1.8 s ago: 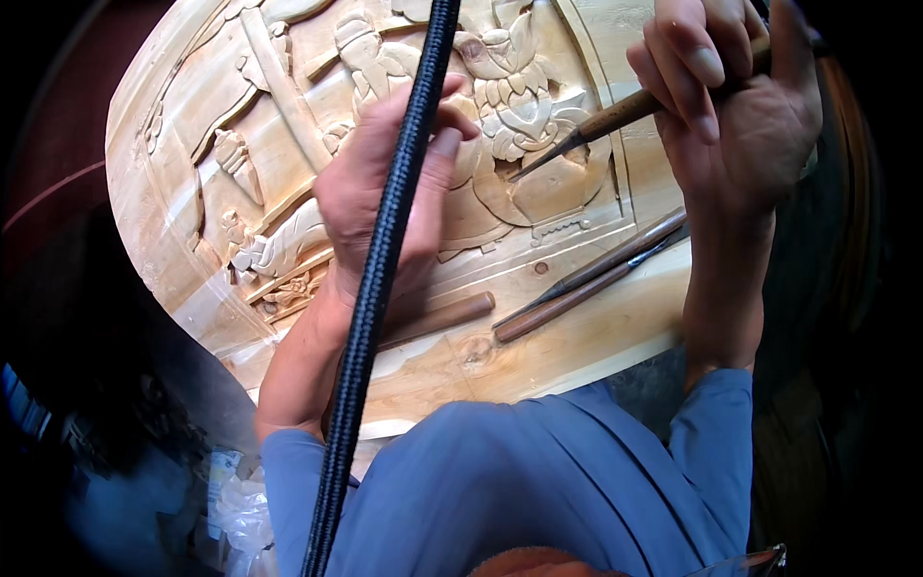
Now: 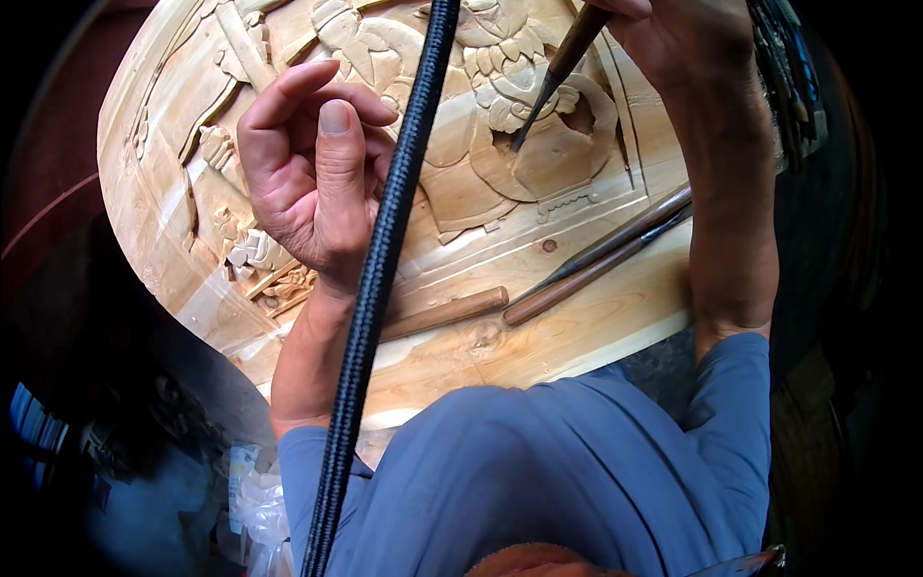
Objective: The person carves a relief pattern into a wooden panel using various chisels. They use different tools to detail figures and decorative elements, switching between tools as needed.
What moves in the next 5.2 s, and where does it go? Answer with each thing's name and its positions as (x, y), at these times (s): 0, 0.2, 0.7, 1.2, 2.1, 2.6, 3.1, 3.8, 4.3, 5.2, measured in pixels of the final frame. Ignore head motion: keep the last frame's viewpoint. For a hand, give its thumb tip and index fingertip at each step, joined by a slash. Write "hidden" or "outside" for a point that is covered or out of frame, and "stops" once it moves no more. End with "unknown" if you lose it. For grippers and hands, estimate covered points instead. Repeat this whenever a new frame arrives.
narrow chisel with brown wooden handle: (590, 20) (585, 23) (566, 25) (569, 26) (624, 45) (652, 71) (615, 36) (729, 193) (744, 167) (658, 226)
left hand: (334, 104)/(317, 64) (344, 107)/(328, 60) (470, 145)/(477, 47) (474, 148)/(487, 60) (441, 122)/(451, 45) (416, 127)/(414, 56) (419, 125)/(417, 56) (426, 124)/(427, 51) (482, 181)/(539, 129) (544, 248)/(580, 202)

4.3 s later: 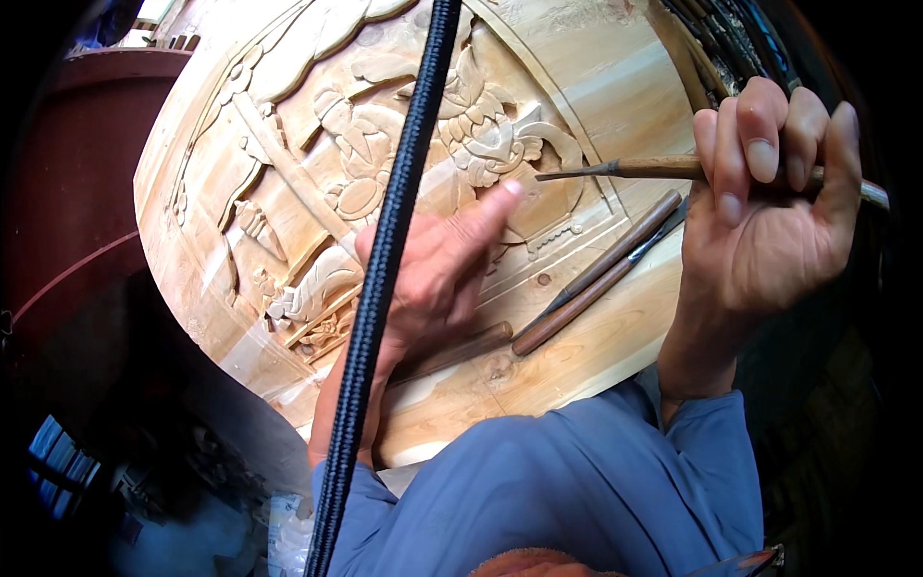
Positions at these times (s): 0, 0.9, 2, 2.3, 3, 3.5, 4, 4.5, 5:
narrow chisel with brown wooden handle: (684, 169) (604, 243) (568, 298) (580, 329) (569, 310) (555, 301) (543, 309) (564, 314) (546, 309)
left hand: (475, 230)/(509, 179) (540, 281)/(558, 236) (526, 271)/(546, 224) (545, 275)/(559, 235) (553, 281)/(554, 237) (551, 282)/(543, 239) (535, 277)/(539, 231) (546, 297)/(549, 250) (539, 286)/(538, 247)
right hand: (843, 121)/(805, 193) (828, 269)/(706, 296) (650, 482)/(587, 377) (599, 537)/(589, 427) (642, 555)/(596, 407) (608, 534)/(572, 389) (577, 518)/(552, 400) (620, 527)/(582, 408) (570, 525)/(555, 398)

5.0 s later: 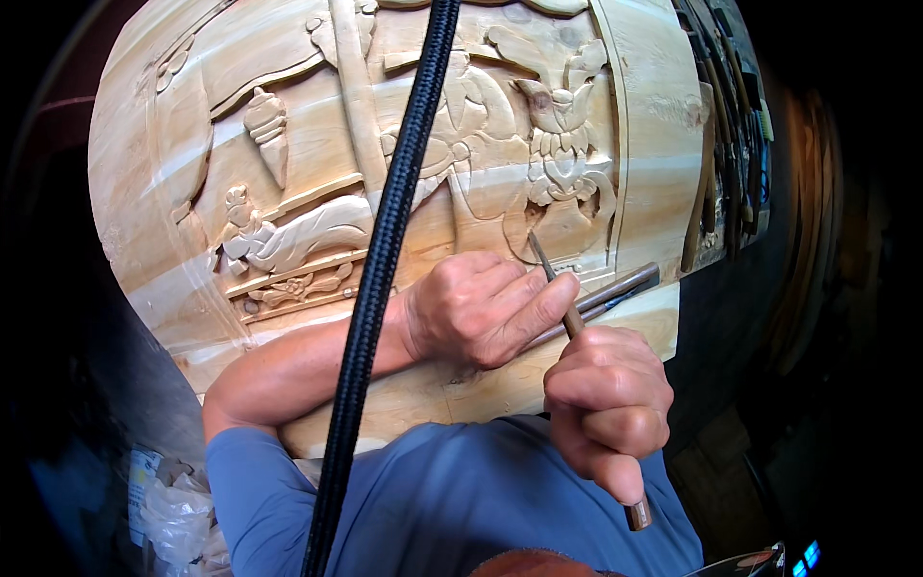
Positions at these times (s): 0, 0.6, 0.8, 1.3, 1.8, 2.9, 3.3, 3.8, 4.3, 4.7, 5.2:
narrow chisel with brown wooden handle: (578, 335) (574, 347) (585, 325) (619, 361) (592, 345) (567, 354) (598, 348) (606, 330) (597, 327) (588, 324) (602, 336)
left hand: (541, 308)/(563, 275) (542, 306)/(567, 275) (552, 296)/(579, 262) (552, 323)/(585, 291) (531, 309)/(571, 279) (535, 298)/(565, 269) (535, 309)/(574, 283) (555, 307)/(608, 284) (549, 305)/(593, 276) (553, 306)/(590, 274) (541, 319)/(597, 292)
right hand: (627, 514)/(586, 414) (581, 515)/(565, 414) (629, 513)/(594, 414) (606, 516)/(605, 439) (633, 509)/(601, 428) (522, 475)/(555, 404) (663, 497)/(627, 425) (704, 494)/(629, 411) (679, 494)/(609, 404) (668, 481)/(600, 402) (682, 502)/(619, 419)

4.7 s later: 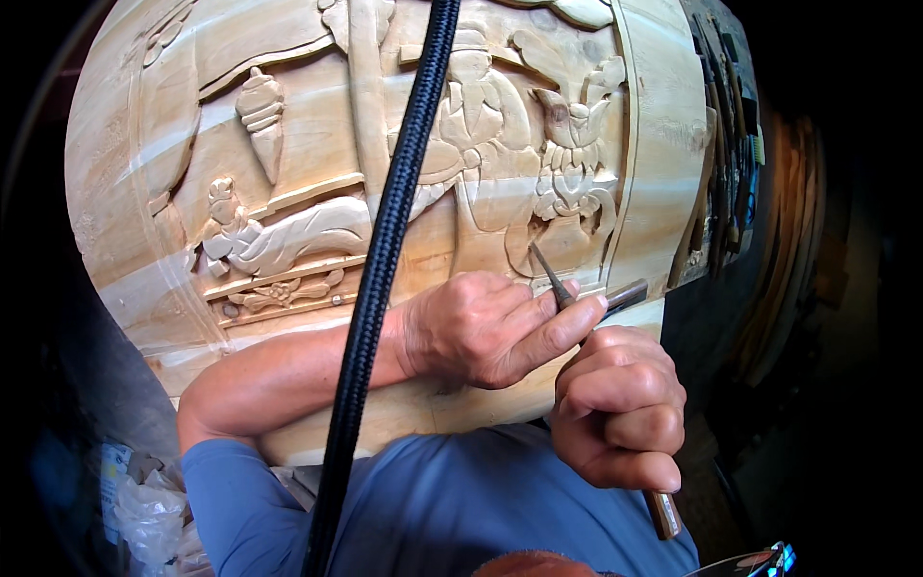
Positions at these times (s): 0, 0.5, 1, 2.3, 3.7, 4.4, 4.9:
narrow chisel with brown wooden handle: (591, 346) (601, 357) (594, 356) (686, 360) (620, 402) (609, 383) (676, 219)
left hand: (549, 323)/(592, 294) (536, 335)/(596, 312) (537, 328)/(590, 307) (540, 363)/(551, 339) (526, 403)/(540, 384) (523, 405)/(506, 402) (563, 391)/(570, 380)
right hand: (669, 500)/(603, 424) (677, 515)/(617, 439) (666, 514)/(605, 432) (731, 488)/(699, 432) (710, 367)/(646, 398) (675, 371)/(632, 359) (774, 162)/(740, 212)

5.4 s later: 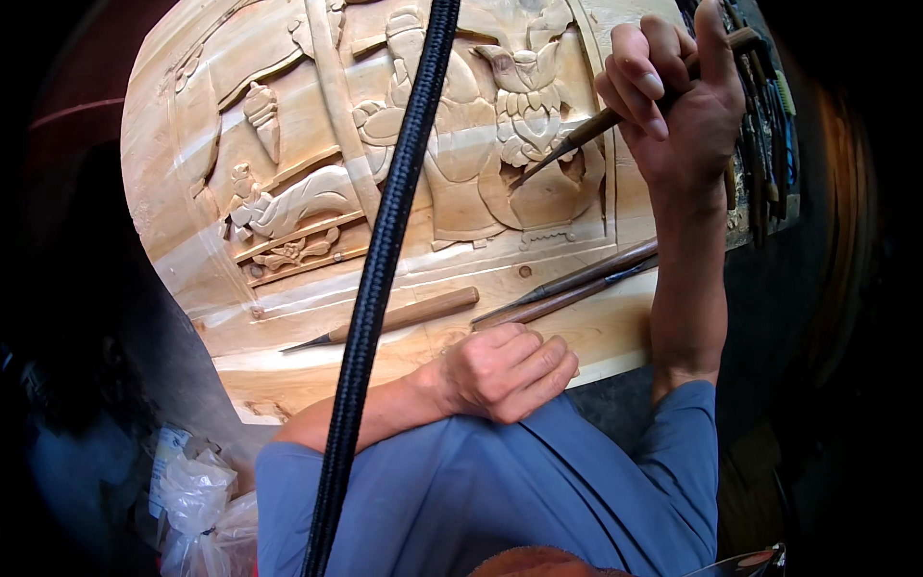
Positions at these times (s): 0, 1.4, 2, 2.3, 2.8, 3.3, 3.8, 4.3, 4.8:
narrow chisel with brown wooden handle: (617, 115) (615, 129) (669, 234) (651, 246) (628, 378) (546, 352) (568, 326) stops
fine chisel with dark handle: (580, 277) (580, 277) (580, 277) (580, 277) (580, 277) (580, 277) (596, 267) (682, 249) (634, 116)
left hand: (561, 364)/(564, 353) (552, 356)/(565, 343) (543, 363)/(553, 350) (547, 359)/(562, 342) (476, 361)/(488, 350) (529, 297)/(521, 293) (541, 284)/(535, 283) (588, 303)/(623, 262) (601, 321)/(610, 224)
right hand: (721, 18)/(687, 91) (713, 37)/(685, 96) (753, 121)/(736, 187) (759, 142)/(717, 197) (578, 424)/(625, 364) (507, 385)/(533, 357) (679, 260)/(683, 264) (792, 164)/(756, 189) (725, 25)/(712, 76)

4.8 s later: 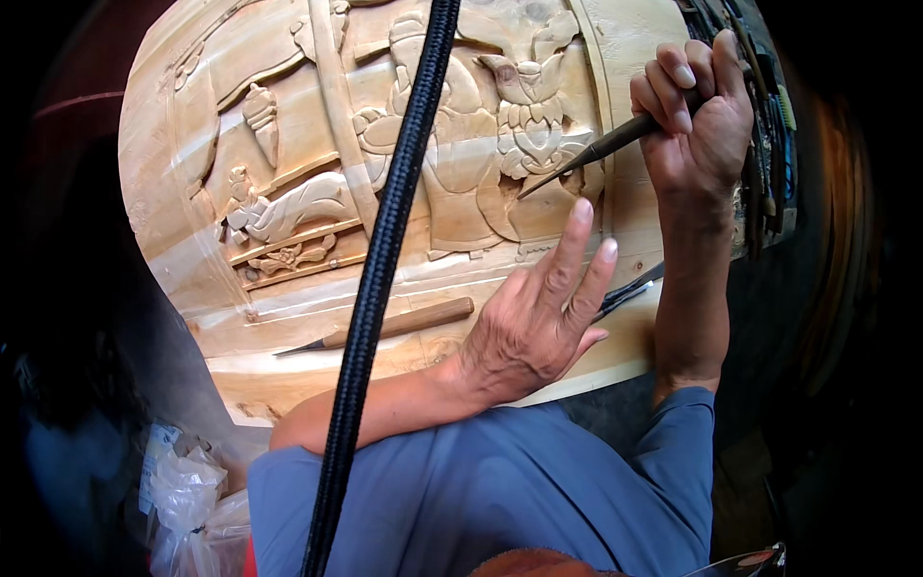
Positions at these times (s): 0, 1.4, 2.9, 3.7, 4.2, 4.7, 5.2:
fine chisel with dark handle: (635, 130) (610, 124) (689, 287) (675, 239) (658, 249) (629, 250) (593, 237)
left hand: (595, 332)/(607, 238) (581, 311)/(589, 210) (535, 362)/(555, 351) (528, 335)/(528, 313) (510, 345)/(515, 319) (435, 373)/(452, 369) (411, 341)/(423, 317)
right hand: (729, 41)/(714, 92) (696, 11)/(671, 59) (784, 280)/(738, 280) (732, 252)/(699, 245) (735, 246)/(676, 238) (700, 223)/(644, 235) (669, 206)/(619, 219)

